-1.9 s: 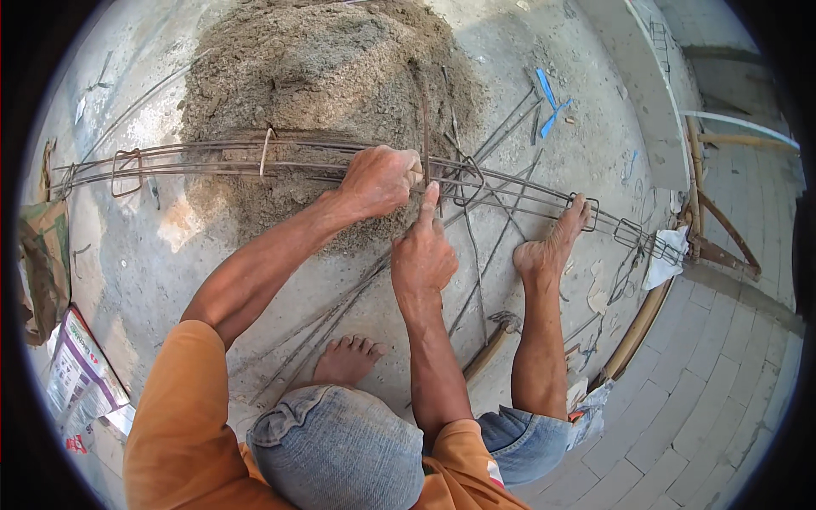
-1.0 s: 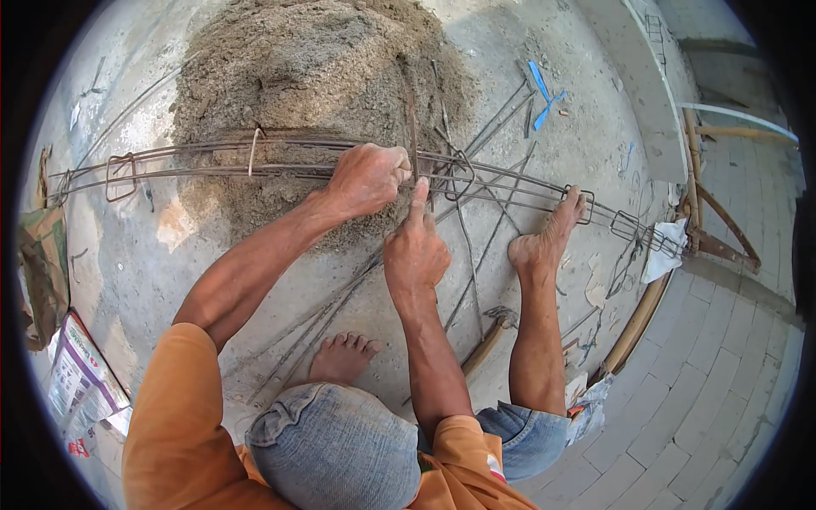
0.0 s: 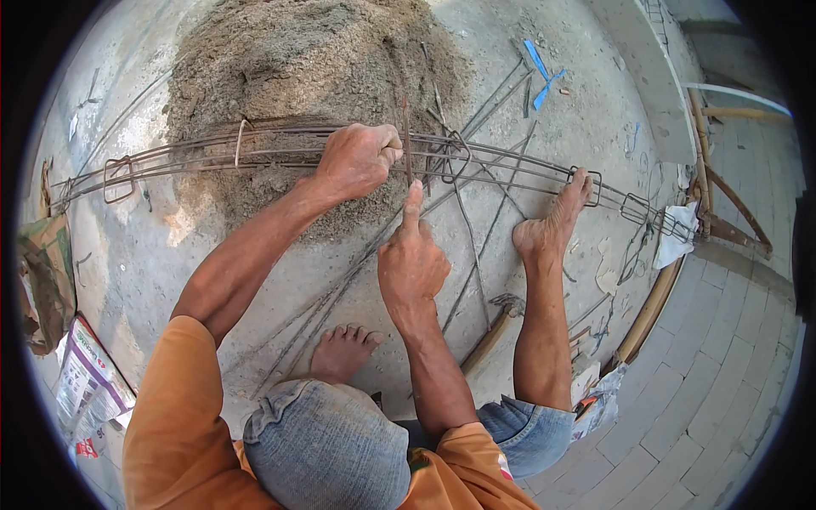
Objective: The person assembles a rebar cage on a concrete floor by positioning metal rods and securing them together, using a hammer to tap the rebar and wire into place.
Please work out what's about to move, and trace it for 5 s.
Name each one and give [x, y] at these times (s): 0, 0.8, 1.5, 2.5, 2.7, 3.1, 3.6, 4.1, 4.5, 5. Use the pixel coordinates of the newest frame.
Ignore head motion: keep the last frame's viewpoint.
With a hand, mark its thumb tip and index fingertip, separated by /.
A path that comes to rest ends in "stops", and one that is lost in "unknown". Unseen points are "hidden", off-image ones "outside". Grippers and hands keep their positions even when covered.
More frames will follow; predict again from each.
rusty orange hacksaw blade: [409, 158] [412, 173] [512, 121] [408, 150] [408, 155] [410, 155] [405, 162] [415, 150] [402, 156] [411, 155]
right hand: [403, 229]/[424, 176] [421, 238]/[428, 198] [494, 193]/[507, 145] [407, 203]/[424, 166] [406, 210]/[424, 170] [397, 223]/[424, 172] [395, 230]/[421, 179] [394, 223]/[422, 174] [399, 218]/[421, 170] [395, 231]/[423, 181]

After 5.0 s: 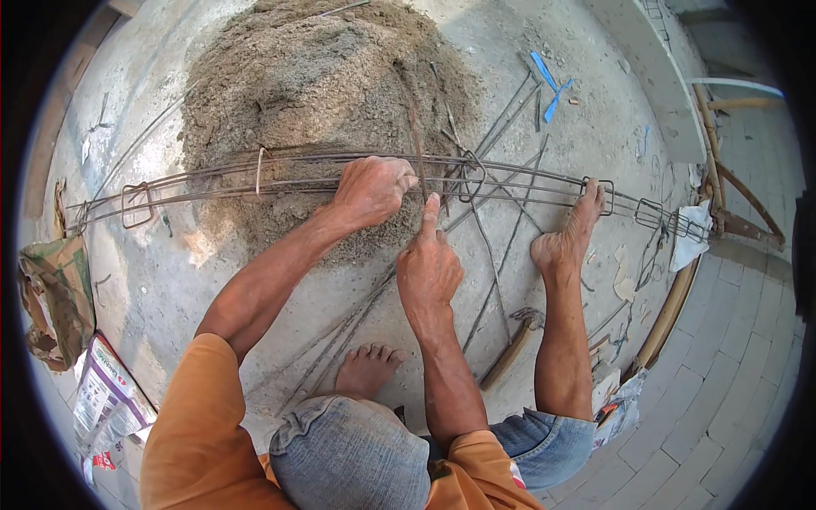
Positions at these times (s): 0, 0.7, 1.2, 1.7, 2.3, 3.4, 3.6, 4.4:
rusty orange hacksaw blade: [422, 176] [417, 192] [426, 165] [421, 203] [425, 176] [412, 199] [427, 162] [420, 177]

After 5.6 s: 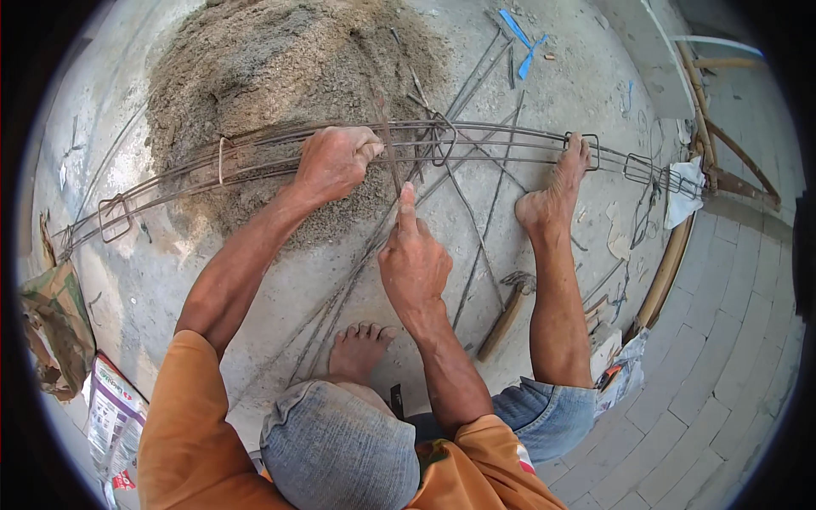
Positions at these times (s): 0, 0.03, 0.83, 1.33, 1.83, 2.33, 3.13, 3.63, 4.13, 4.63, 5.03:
long rebar cage with stirrups: [381, 140] [379, 139] [372, 143] [370, 140] [364, 140] [363, 141] [358, 136] [324, 89] [332, 101] [338, 110] [330, 120]
rusty orange hacksaw blade: [394, 171] [392, 170] [406, 183] [539, 102] [575, 281] [475, 295] stops
left hand: [374, 142]/[369, 140] [374, 142]/[369, 139] [374, 144]/[370, 139] [373, 149]/[367, 144] [362, 136]/[358, 130] [363, 134]/[357, 130] [317, 118]/[310, 82] [159, 116]/[153, 113] [167, 131]/[161, 130] [163, 145]/[149, 147] [164, 154]/[152, 157]
right hand: [396, 229]/[411, 180] [397, 226]/[410, 181] [412, 215]/[421, 187] [542, 140]/[549, 126] [577, 299]/[575, 300] [517, 258]/[534, 233] [392, 134]/[410, 132] [409, 70]/[433, 76] [400, 87]/[427, 94] [408, 112]/[422, 106] [397, 134]/[417, 120]

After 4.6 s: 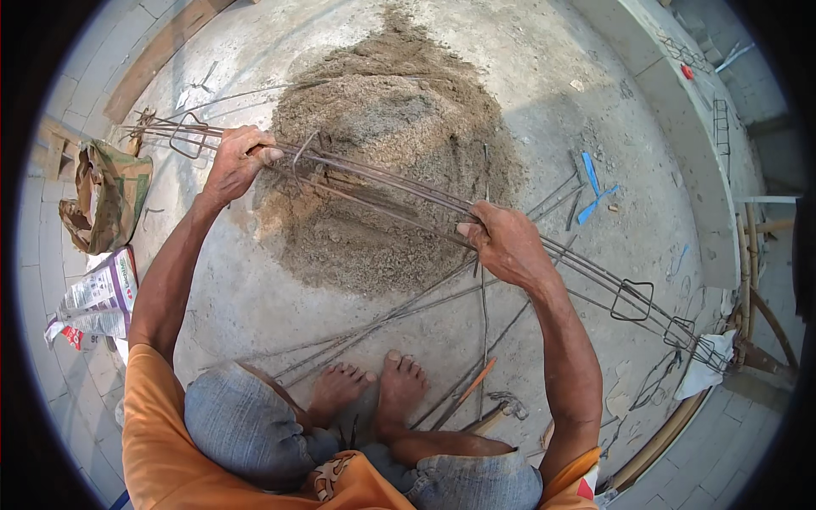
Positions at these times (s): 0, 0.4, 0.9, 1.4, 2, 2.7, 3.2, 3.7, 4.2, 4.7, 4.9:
long rebar cage with stirrups: [416, 201] [407, 207] [407, 221] [420, 233] [444, 236] [441, 236] stops
left hand: [282, 152]/[271, 145] [279, 159]/[269, 153] [281, 174]/[270, 166] [282, 186]/[273, 179] [316, 200]/[322, 169] [390, 226]/[401, 202] [402, 217]/[399, 207] [400, 220]/[391, 214] [414, 236]/[399, 230] [419, 241]/[414, 234] [429, 241]/[425, 234]
right hand: [465, 226]/[479, 225] [450, 239]/[470, 235] [468, 255]/[479, 261] [456, 252]/[462, 248] [491, 263]/[488, 247] [484, 414]/[500, 414] [483, 418]/[497, 416] [480, 412]/[496, 412] [480, 374]/[496, 367] [469, 392]/[484, 377] [476, 391]/[492, 378]

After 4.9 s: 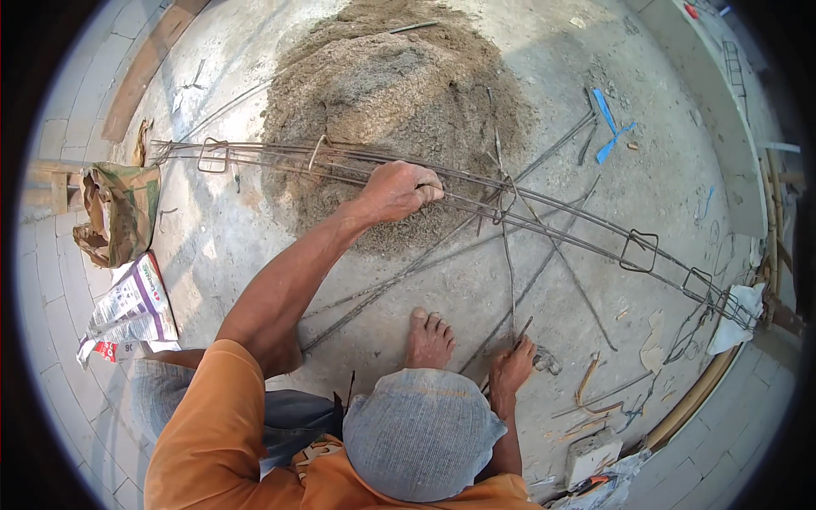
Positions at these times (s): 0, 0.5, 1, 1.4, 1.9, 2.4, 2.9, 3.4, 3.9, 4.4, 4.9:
long rebar cage with stirrups: [446, 185] [454, 187] [448, 184] [449, 186] [448, 184] [452, 188] [453, 187] [451, 186] [466, 193] [449, 194] [436, 191]
rusty orange hacksaw blade: [510, 353] [493, 280] [475, 253] [474, 252] [459, 233] [451, 240] [455, 226] [450, 221] [471, 194] [455, 214] [442, 224]
left hand: [440, 192]/[436, 186] [450, 190]/[449, 191] [452, 192]/[455, 193] [449, 193]/[449, 189] [443, 192]/[443, 186] [448, 195]/[449, 190] [450, 195]/[450, 193] [447, 192]/[445, 195] [460, 204]/[460, 202] [445, 203]/[446, 203] [432, 199]/[432, 202]
right hand: [508, 347]/[523, 332] [505, 275]/[508, 260] [489, 254]/[503, 248] [467, 269]/[467, 267] [452, 247]/[470, 225] [450, 245]/[456, 227] [444, 249]/[470, 224] [435, 261]/[465, 226] [455, 224]/[486, 188] [437, 252]/[466, 221] [425, 256]/[453, 231]

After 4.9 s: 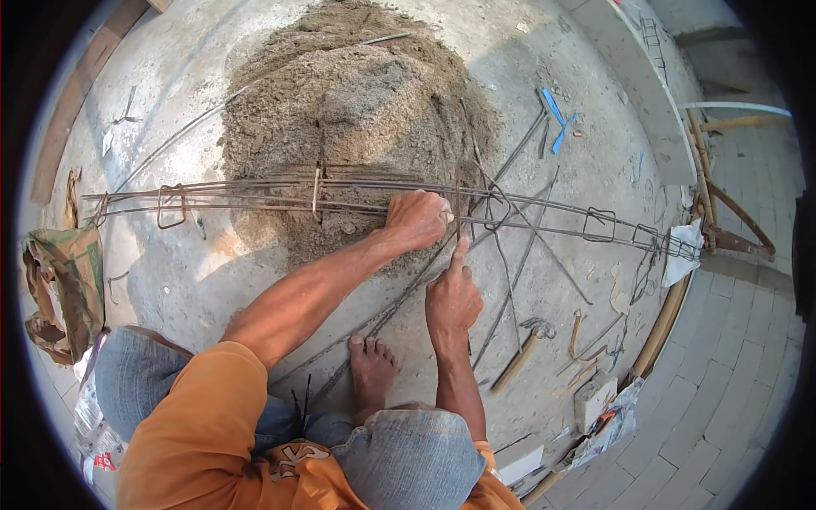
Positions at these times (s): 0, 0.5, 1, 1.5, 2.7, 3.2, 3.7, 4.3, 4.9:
long rebar cage with stirrups: [446, 203] [466, 208] [466, 207] [464, 205] [460, 203] stops
rusty orange hacksaw blade: [459, 235] [479, 223] [477, 209] [465, 233] [463, 218] [459, 213] [460, 200] [461, 199] [469, 221]
left hand: [446, 212]/[442, 214] [465, 217]/[462, 218] [465, 221]/[461, 219] [461, 207]/[456, 205] [455, 201]/[451, 198] [450, 201]/[448, 197] [450, 201]/[447, 198] [454, 201]/[452, 197] [460, 193]/[456, 189]
right hand: [445, 268]/[466, 239] [462, 253]/[489, 217] [461, 245]/[487, 207] [452, 269]/[476, 233] [449, 247]/[476, 214] [445, 243]/[469, 209] [449, 229]/[474, 198] [445, 231]/[470, 198] [454, 256]/[479, 218]

